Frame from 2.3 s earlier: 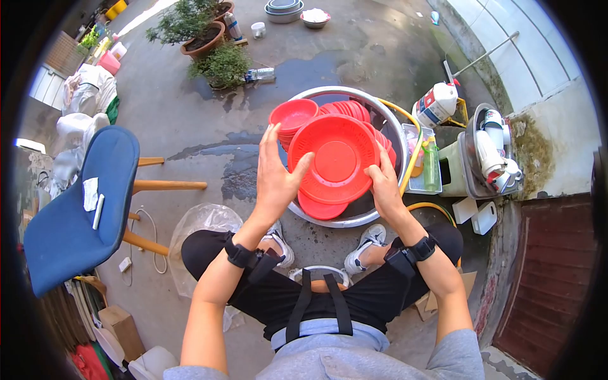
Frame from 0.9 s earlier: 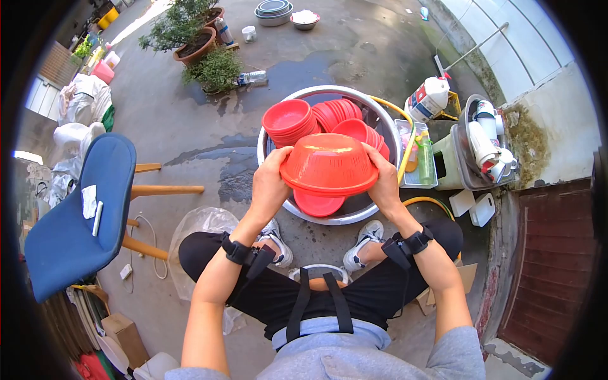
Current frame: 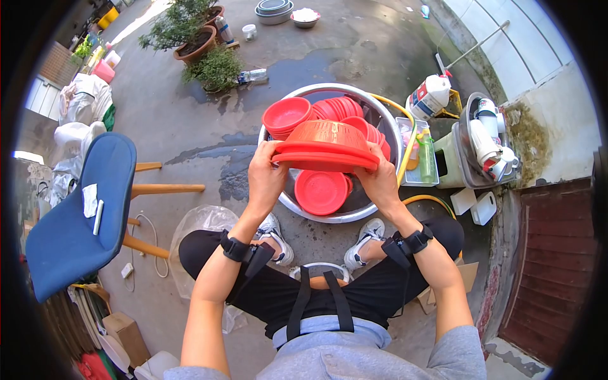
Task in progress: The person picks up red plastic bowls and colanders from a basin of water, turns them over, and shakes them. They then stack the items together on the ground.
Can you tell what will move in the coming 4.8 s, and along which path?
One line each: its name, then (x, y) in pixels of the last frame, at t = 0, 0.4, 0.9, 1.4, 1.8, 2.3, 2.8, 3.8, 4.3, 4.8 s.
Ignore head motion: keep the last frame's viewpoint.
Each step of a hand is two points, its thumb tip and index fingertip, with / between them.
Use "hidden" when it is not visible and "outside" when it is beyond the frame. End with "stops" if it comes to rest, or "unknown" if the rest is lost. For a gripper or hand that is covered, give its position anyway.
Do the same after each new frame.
stack of red plastic colanders: (326, 148) (329, 145) (324, 142) (331, 161) (332, 170) (331, 177) (303, 146) (240, 179) (239, 166) (239, 167)
left hand: (288, 154)/(286, 142) (302, 157)/(299, 144) (299, 155)/(298, 148) (303, 158)/(297, 131) (300, 160)/(301, 136) (301, 160)/(299, 140) (278, 161)/(276, 150) (239, 187)/(242, 189) (239, 181)/(241, 185) (255, 169)/(255, 169)
right hand: (356, 163)/(361, 141) (354, 154)/(353, 150) (349, 157)/(350, 146) (352, 159)/(359, 131) (356, 165)/(362, 140) (360, 166)/(362, 148) (349, 168)/(352, 150) (340, 182)/(337, 184) (339, 191)/(342, 188) (342, 195)/(350, 195)

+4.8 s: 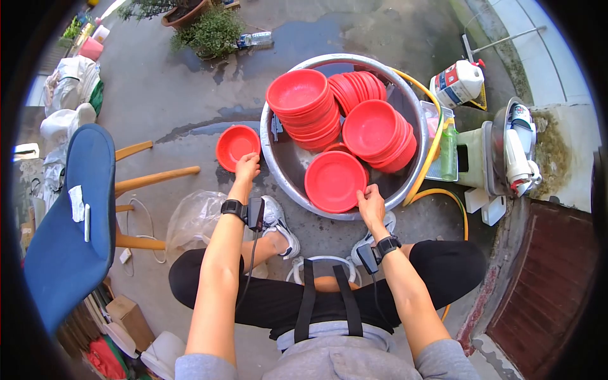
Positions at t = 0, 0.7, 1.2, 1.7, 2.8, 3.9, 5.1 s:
red plastic colander: (335, 181) (337, 185) (342, 187) (342, 175) (338, 179) (333, 168) (310, 149)
left hand: (258, 154)/(257, 153) (311, 173)/(316, 178) (316, 191)/(315, 184) (303, 163)/(301, 156) (322, 198)/(315, 177) (324, 179)/(315, 160) (281, 160)/(277, 136)
right hand: (358, 191)/(366, 191) (366, 192)/(370, 195) (364, 214)/(368, 200) (361, 193)/(376, 171) (358, 186)/(367, 184) (366, 179)/(350, 194) (360, 191)/(370, 190)

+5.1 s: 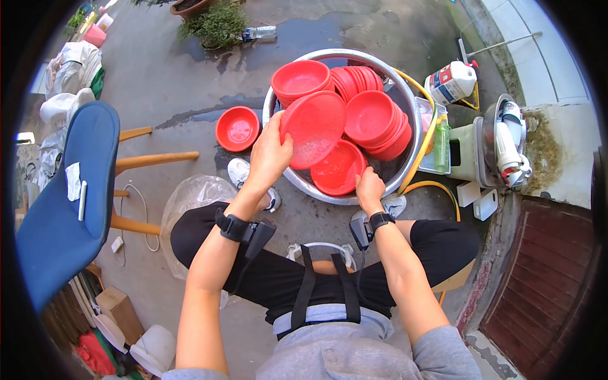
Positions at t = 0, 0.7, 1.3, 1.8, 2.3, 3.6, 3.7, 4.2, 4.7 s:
red plastic colander: (313, 129) (310, 133) (314, 148) (319, 164) (319, 170) (318, 166) (325, 167) (317, 171) (314, 182)
red plastic colander: (338, 167) (336, 168) (337, 165) (343, 157) (348, 155) (363, 156) (368, 156) (347, 160) (331, 167)
left hand: (287, 134)/(284, 113) (293, 138)/(282, 117) (298, 149)/(287, 127) (309, 156)/(301, 128) (314, 160)/(315, 150) (310, 144)/(305, 144) (313, 143)/(309, 144) (323, 150)/(316, 150) (321, 163)/(312, 161)
right hand: (358, 175)/(367, 175) (354, 181)/(360, 182) (338, 169)/(348, 170) (337, 166)/(346, 167) (339, 170)/(346, 169) (383, 177)/(381, 180) (381, 176)/(378, 176) (361, 177)/(370, 169) (313, 177)/(317, 169)

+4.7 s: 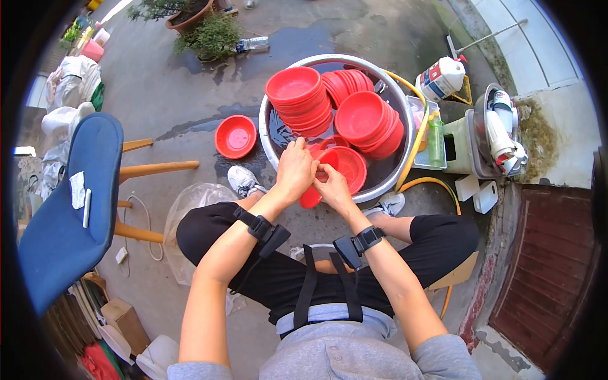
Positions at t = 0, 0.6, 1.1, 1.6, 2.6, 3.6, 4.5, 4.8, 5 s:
red plastic colander: (310, 180) (310, 165) (310, 165) (311, 175) (300, 163) hidden (313, 140) (302, 125) (297, 124)
red plastic colander: (325, 165) (317, 166) (321, 163) (322, 166) (327, 154) (318, 153) (346, 157) (344, 158) (364, 146)
red plastic colander: hidden (331, 167) (335, 164) (330, 162) (350, 190) (347, 192) (347, 195) (359, 198) (380, 188)
left hand: (315, 162)/(306, 161) (303, 164)/(305, 161) (320, 164)/(317, 164) (324, 167)/(314, 167) (301, 144)/(291, 151) (287, 136)/(278, 135) (288, 137)/(288, 139) (289, 135)/(296, 137) (276, 136)/(279, 141)
right hand: (309, 176)/(313, 168) (317, 179)/(317, 174) (320, 176)/(328, 174) (325, 180)/(325, 175) (345, 162)/(355, 161) (362, 162)/(352, 162) (373, 152)/(369, 151) (371, 167)/(375, 153) (392, 155)/(397, 143)

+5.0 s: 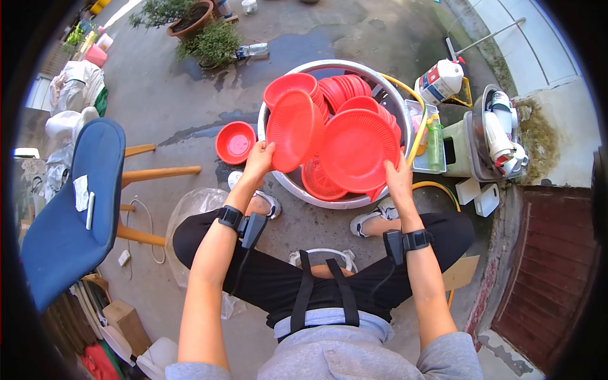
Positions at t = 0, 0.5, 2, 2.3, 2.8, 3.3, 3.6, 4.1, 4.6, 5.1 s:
red plastic colander: (294, 130) (314, 168) (309, 149) (322, 145) (328, 139) (324, 140) (328, 146) (333, 153) (332, 159) (307, 101)
red plastic colander: (359, 151) (365, 127) (366, 119) (368, 108) (353, 109) (348, 116) (344, 127) (345, 136) (339, 144) hidden
red plastic colander: (376, 193) (395, 165) (411, 102) (421, 89) (415, 82) (392, 89) (372, 94) (369, 103) (384, 111) (370, 132)
left hand: (273, 142)/(276, 146) (295, 177)/(294, 169) (294, 159)/(296, 140) (291, 150)/(297, 129) (298, 129)/(297, 103) (293, 110)/(291, 97) (298, 114)/(295, 103) (309, 126)/(309, 115) (311, 132)/(314, 116) (273, 111)/(262, 108)
right hand: (387, 160)/(392, 147) (395, 130)/(398, 120) (399, 116)/(398, 111) (401, 111)/(406, 96) (387, 123)/(394, 93) (365, 131)/(381, 103) (374, 134)/(365, 110) (354, 146)/(356, 118) (368, 136)/(366, 118) (363, 158)/(356, 135)

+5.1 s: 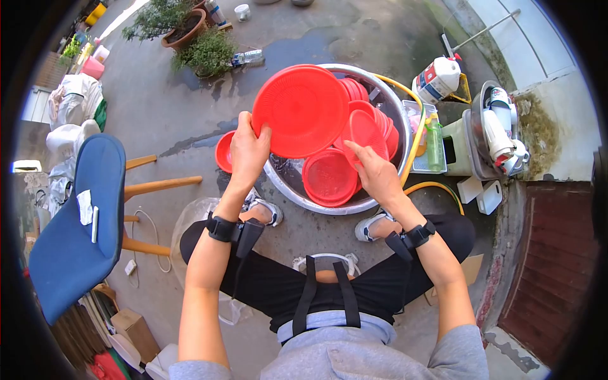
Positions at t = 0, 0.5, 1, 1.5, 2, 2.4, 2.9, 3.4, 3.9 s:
red plastic colander: (300, 111) (272, 102) (275, 105) (279, 111) (276, 111) (277, 126) (267, 146) hidden hidden
red plastic colander: (366, 140) (317, 174) (320, 174) (318, 170) (338, 136) (304, 117) (303, 134) (309, 144) (230, 160)
left hand: (267, 123)/(256, 121) (249, 122)/(247, 117) (248, 121)/(249, 119) (261, 129)/(252, 120) (257, 134)/(241, 114) (274, 139)/(265, 127) (273, 148)/(275, 143) (274, 143)/(281, 148) (224, 173)/(227, 172)
right hand: (359, 166)/(351, 143) (320, 201)/(308, 191) (322, 198)/(315, 193) (311, 196)/(307, 189) (362, 151)/(355, 140) (319, 160)/(318, 144) (337, 145)/(355, 133) (337, 156)/(340, 153) (344, 168)/(343, 164)

